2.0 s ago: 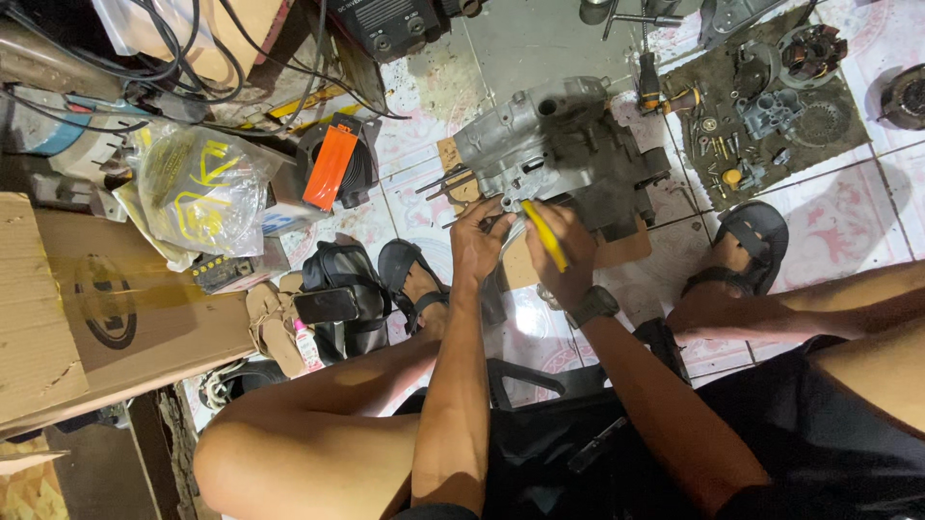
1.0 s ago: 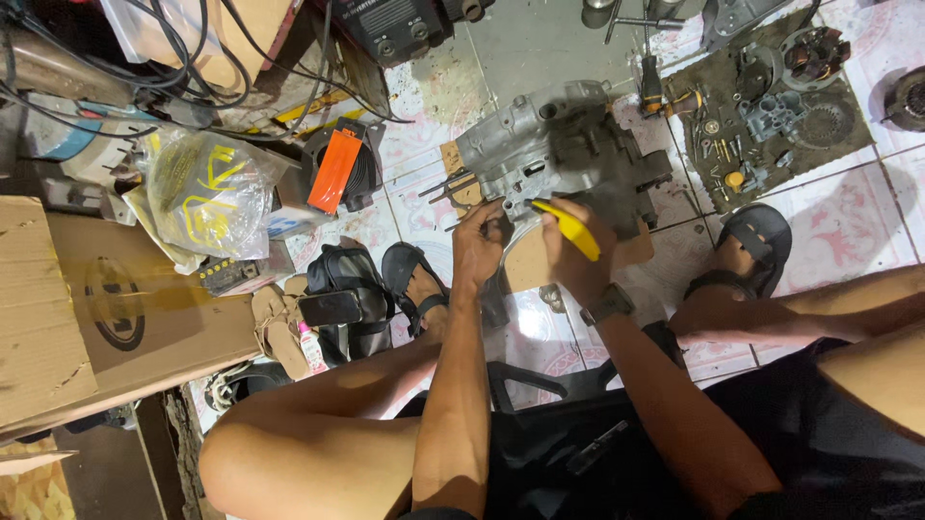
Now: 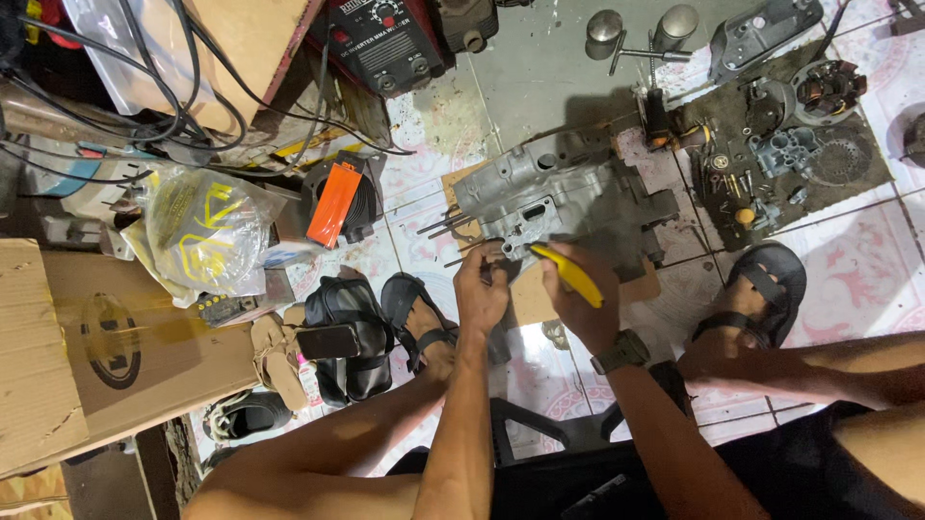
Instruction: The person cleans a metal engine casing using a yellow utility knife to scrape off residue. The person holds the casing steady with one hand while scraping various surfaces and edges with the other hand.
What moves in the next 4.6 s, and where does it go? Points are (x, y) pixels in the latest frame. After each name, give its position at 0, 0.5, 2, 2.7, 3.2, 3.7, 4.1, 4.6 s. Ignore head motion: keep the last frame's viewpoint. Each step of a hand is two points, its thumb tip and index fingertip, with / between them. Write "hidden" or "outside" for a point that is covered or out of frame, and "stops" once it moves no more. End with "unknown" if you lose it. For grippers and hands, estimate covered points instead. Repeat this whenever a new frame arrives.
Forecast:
yellow utility knife: (572, 274) (547, 289) (554, 284) (550, 286) (556, 279) stops
right hand: (543, 259)/(548, 247) (526, 275)/(529, 259) (533, 271)/(540, 254) (525, 274)/(531, 258) (532, 271)/(534, 255) stops

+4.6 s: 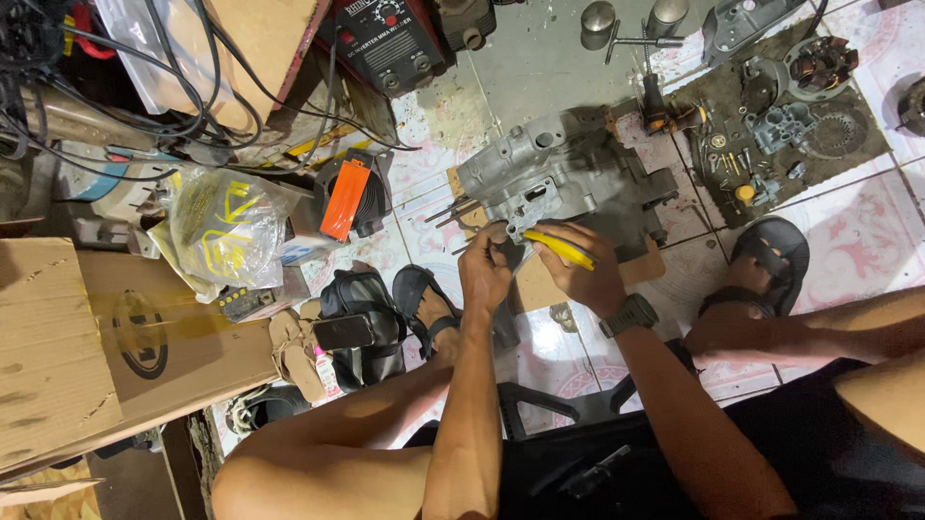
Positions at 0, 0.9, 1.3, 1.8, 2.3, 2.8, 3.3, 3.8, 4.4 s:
yellow utility knife: (561, 248) (605, 231) (565, 252) (548, 260) (558, 256) (559, 255) (561, 258) (562, 254) (556, 260)
left hand: (493, 245)/(507, 236) (525, 264)/(525, 241) (501, 241)/(499, 238) (505, 245)/(503, 234) (502, 244)/(503, 231) stops
right hand: (533, 242)/(532, 231) (575, 220)/(578, 206) (539, 241)/(540, 227) (528, 251)/(530, 236) (536, 245)/(538, 230) stops

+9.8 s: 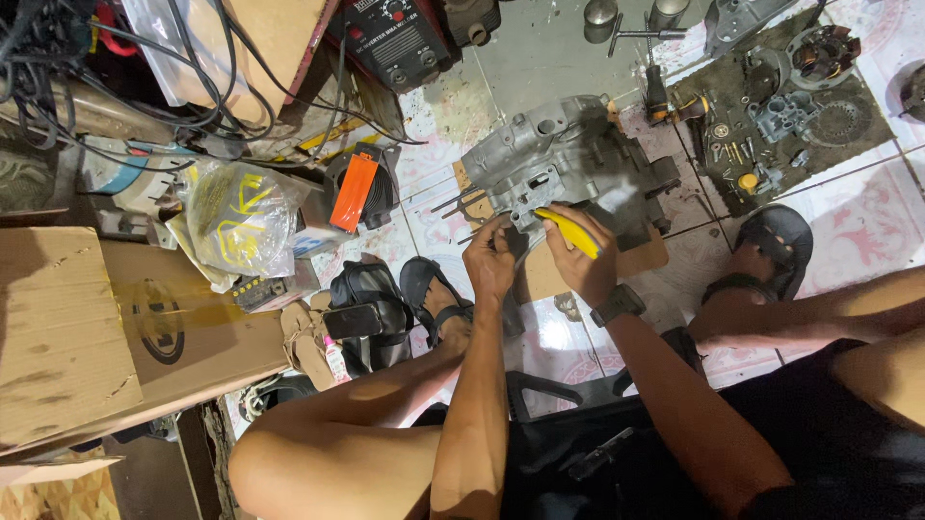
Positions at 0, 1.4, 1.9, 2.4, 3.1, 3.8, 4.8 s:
yellow utility knife: (571, 231) (611, 212) (611, 211) (611, 209) (616, 206) (622, 203) (610, 181)
left hand: (498, 229)/(508, 217) (537, 220)/(508, 209) (534, 216)/(506, 203) (546, 247)/(500, 183) (486, 208)/(485, 232) (506, 223)/(517, 188) (548, 192)/(454, 163)
right hand: (546, 220)/(549, 208) (582, 200)/(596, 186) (587, 199)/(597, 188) (585, 197)/(596, 187) (594, 191)/(598, 182) (600, 189)/(605, 179) (589, 172)/(596, 156)

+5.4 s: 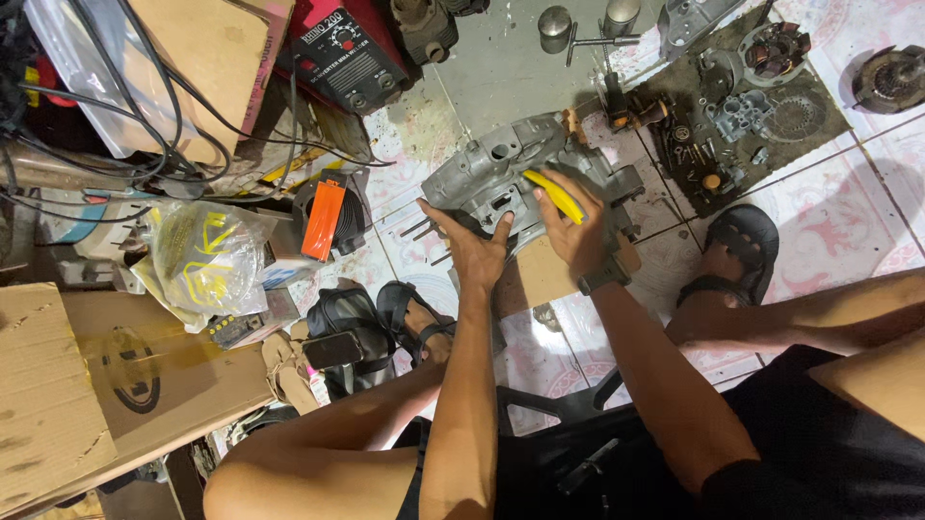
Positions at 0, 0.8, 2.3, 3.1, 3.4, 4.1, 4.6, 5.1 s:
yellow utility knife: (556, 195) (553, 197) (565, 183) (578, 190) (571, 178) (555, 160) stops
grey metal engine casing: (529, 189) (531, 187) (531, 184) (538, 185) (538, 176) (535, 161) stops
left hand: (511, 217)/(422, 201) (510, 215)/(417, 206) (518, 220)/(434, 194) (485, 159)/(461, 145) (478, 140)/(458, 135) (473, 116)/(455, 116) stops
right hand: (537, 191)/(541, 173) (534, 195)/(540, 175) (540, 183)/(543, 170) (561, 175)/(568, 163) (554, 164)/(561, 152) (537, 146)/(543, 134) stops

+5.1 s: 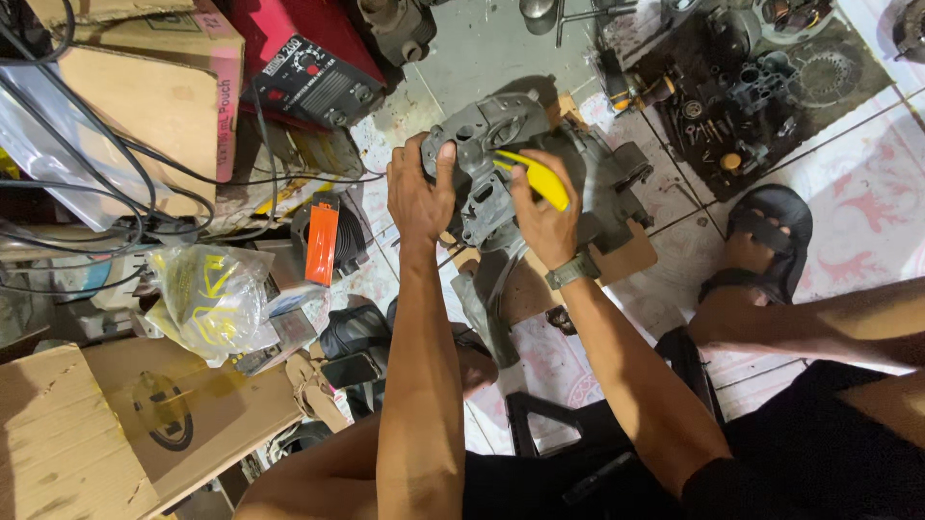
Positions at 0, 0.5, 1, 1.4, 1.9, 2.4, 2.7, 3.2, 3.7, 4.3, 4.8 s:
yellow utility knife: (541, 179) (543, 180) (546, 180) (546, 183) (549, 184) (548, 184) (548, 182) (572, 181) (570, 182) (554, 188) (549, 198)
left hand: (448, 147)/(429, 138) (447, 146)/(428, 137) (448, 146)/(428, 135) (448, 145)/(429, 134) (448, 145)/(429, 132) (448, 145)/(428, 132) (452, 146)/(428, 134) (451, 151)/(426, 138) (451, 154)/(427, 140) (455, 157)/(433, 142) (460, 167)/(436, 151)
right hand: (518, 167)/(524, 151) (525, 168)/(527, 150) (524, 170)/(527, 155) (524, 171)/(525, 156) (529, 171)/(532, 156) (530, 169)/(533, 152) (528, 169)/(535, 155) (552, 168)/(560, 150) (549, 170)/(553, 151) (529, 183)/(534, 167) (523, 191)/(524, 173)

